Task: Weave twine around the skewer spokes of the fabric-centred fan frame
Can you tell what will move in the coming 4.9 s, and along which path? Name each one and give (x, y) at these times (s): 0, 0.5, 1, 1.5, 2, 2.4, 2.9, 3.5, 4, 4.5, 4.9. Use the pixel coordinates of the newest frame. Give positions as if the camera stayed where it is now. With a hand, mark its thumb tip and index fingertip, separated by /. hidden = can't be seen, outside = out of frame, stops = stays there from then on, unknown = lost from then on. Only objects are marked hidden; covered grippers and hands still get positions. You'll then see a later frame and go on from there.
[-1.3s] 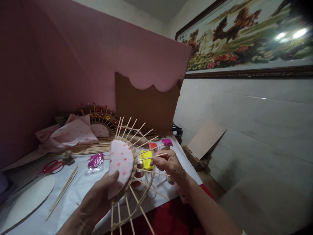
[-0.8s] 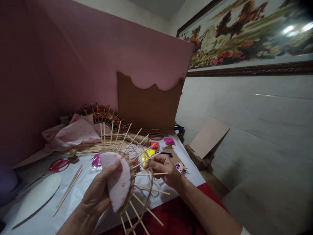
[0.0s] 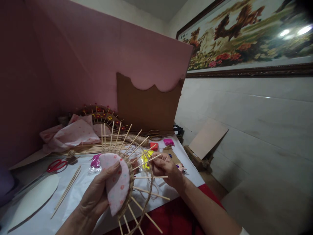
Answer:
fabric-centred fan frame with skewer spokes: (124, 181) (126, 184) (127, 184) (127, 187) (130, 187) (130, 188) (132, 192) (130, 193) (133, 195) stops
strand of jute twine: (151, 167) (150, 163) (151, 161) (154, 163) (156, 161) (153, 164) (157, 162) (155, 162) (157, 162) (158, 162) (154, 165)
left hand: (121, 168)/(122, 165) (125, 169)/(127, 169) (124, 172)/(125, 170) (127, 176)/(127, 176) (132, 177)/(132, 176) (134, 176)/(135, 178) (136, 181)/(138, 182) (133, 182)/(134, 182) (138, 186)/(140, 184) (140, 187)/(140, 187) (141, 187)/(142, 189)
right hand: (154, 158)/(151, 166) (150, 157)/(149, 163) (151, 159)/(152, 160) (157, 150)/(157, 152) (160, 152)/(162, 154) (153, 163)/(154, 165) (162, 155)/(160, 157) (153, 160)/(155, 162) (157, 153)/(156, 154) (159, 154)/(161, 156) (153, 162)/(154, 164)

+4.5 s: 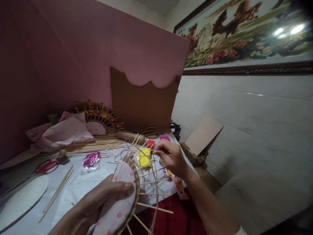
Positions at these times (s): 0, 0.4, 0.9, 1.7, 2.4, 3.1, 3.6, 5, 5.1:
fabric-centred fan frame with skewer spokes: (128, 196) (128, 196) (128, 196) (129, 202) (129, 204) (127, 208) (128, 216) (128, 204) (128, 204)
strand of jute twine: (153, 160) (149, 164) (147, 164) (151, 163) (150, 164) (146, 165) (143, 169) (137, 159) (137, 159)
left hand: (134, 186)/(134, 186) (136, 186)/(136, 188) (134, 177)/(135, 182) (136, 194)/(140, 191) (133, 197)/(142, 188) (133, 185)/(138, 167) (128, 194)/(136, 169) (128, 167)/(126, 162) (128, 166)/(126, 162)
right hand: (154, 152)/(157, 154) (148, 160)/(149, 162) (144, 164)/(145, 166) (152, 157)/(158, 155) (146, 162)/(147, 163) (142, 161)/(144, 164) (131, 174)/(133, 172) (141, 159)/(140, 162) (141, 159)/(141, 162)

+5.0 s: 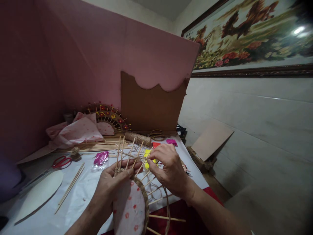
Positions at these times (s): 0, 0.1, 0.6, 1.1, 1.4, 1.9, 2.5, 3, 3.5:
right hand: (150, 160)/(149, 163) (150, 161)/(149, 164) (151, 161)/(151, 162) (151, 160)/(153, 163) (152, 163)/(149, 162) (152, 164)/(148, 162) (153, 164)/(146, 160) (152, 166)/(149, 164) (185, 157)/(185, 162)

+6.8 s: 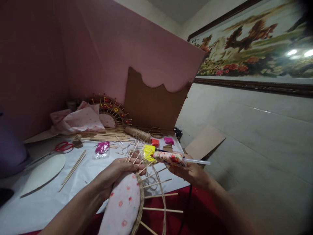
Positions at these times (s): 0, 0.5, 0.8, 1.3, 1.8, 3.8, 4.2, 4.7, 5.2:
fabric-centred fan frame with skewer spokes: (132, 201) (128, 204) (129, 203) (129, 203) (130, 202) (126, 195) (126, 195) (132, 197) (134, 190)
strand of jute twine: (151, 163) (149, 166) (149, 165) (150, 165) (150, 165) (148, 162) (148, 162) (149, 161) (148, 156)
floral hot glue gun: (171, 159) (171, 165) (171, 164) (173, 164) (170, 163) (181, 163) (174, 170) (181, 173) (181, 173)
left hand: (142, 167)/(143, 164) (138, 168)/(140, 166) (139, 169)/(139, 165) (139, 170)/(142, 167) (139, 171)/(141, 166) (134, 161)/(139, 155) (133, 161)/(137, 155) (142, 161)/(142, 160) (142, 157)/(141, 156)
right hand: (170, 168)/(169, 167) (172, 175)/(174, 172) (173, 174)/(172, 172) (167, 176)/(164, 169) (165, 175)/(161, 168) (181, 166)/(180, 163) (179, 176)/(177, 166) (168, 159)/(166, 162) (152, 158)/(152, 159)

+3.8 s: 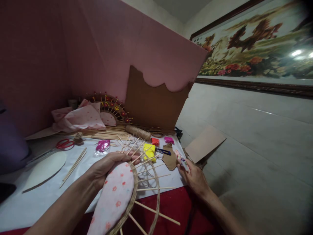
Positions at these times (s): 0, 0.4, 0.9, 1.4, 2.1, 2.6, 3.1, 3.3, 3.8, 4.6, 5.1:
fabric-centred fan frame with skewer spokes: (126, 192) (126, 192) (131, 194) (133, 188) stops
strand of jute twine: (148, 161) (148, 161) (149, 160) (148, 155) stops
floral hot glue gun: (181, 162) (173, 169) (181, 171) stops
left hand: (134, 159)/(139, 154) (133, 159)/(137, 154) (142, 159)/(142, 158) (142, 155)/(141, 155) stops
right hand: (181, 165)/(180, 162) (178, 175)/(176, 165) (168, 158)/(166, 161) (152, 156)/(152, 158) (153, 156)/(153, 158) (153, 155)/(152, 158) (153, 154)/(152, 158) (152, 154)/(152, 158) (152, 155)/(152, 160) (151, 156)/(151, 160) (152, 156)/(152, 162)

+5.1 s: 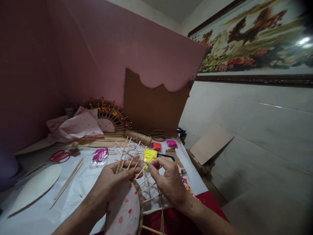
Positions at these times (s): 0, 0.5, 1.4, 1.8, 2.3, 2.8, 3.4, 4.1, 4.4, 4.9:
right hand: (152, 166)/(153, 173) (154, 161)/(152, 168) (151, 165)/(150, 173) (152, 165)/(151, 175) (151, 164)/(150, 173) (151, 165)/(150, 174) (152, 165)/(150, 175) (156, 158)/(150, 169) (156, 159)/(152, 165) (156, 159)/(153, 165)

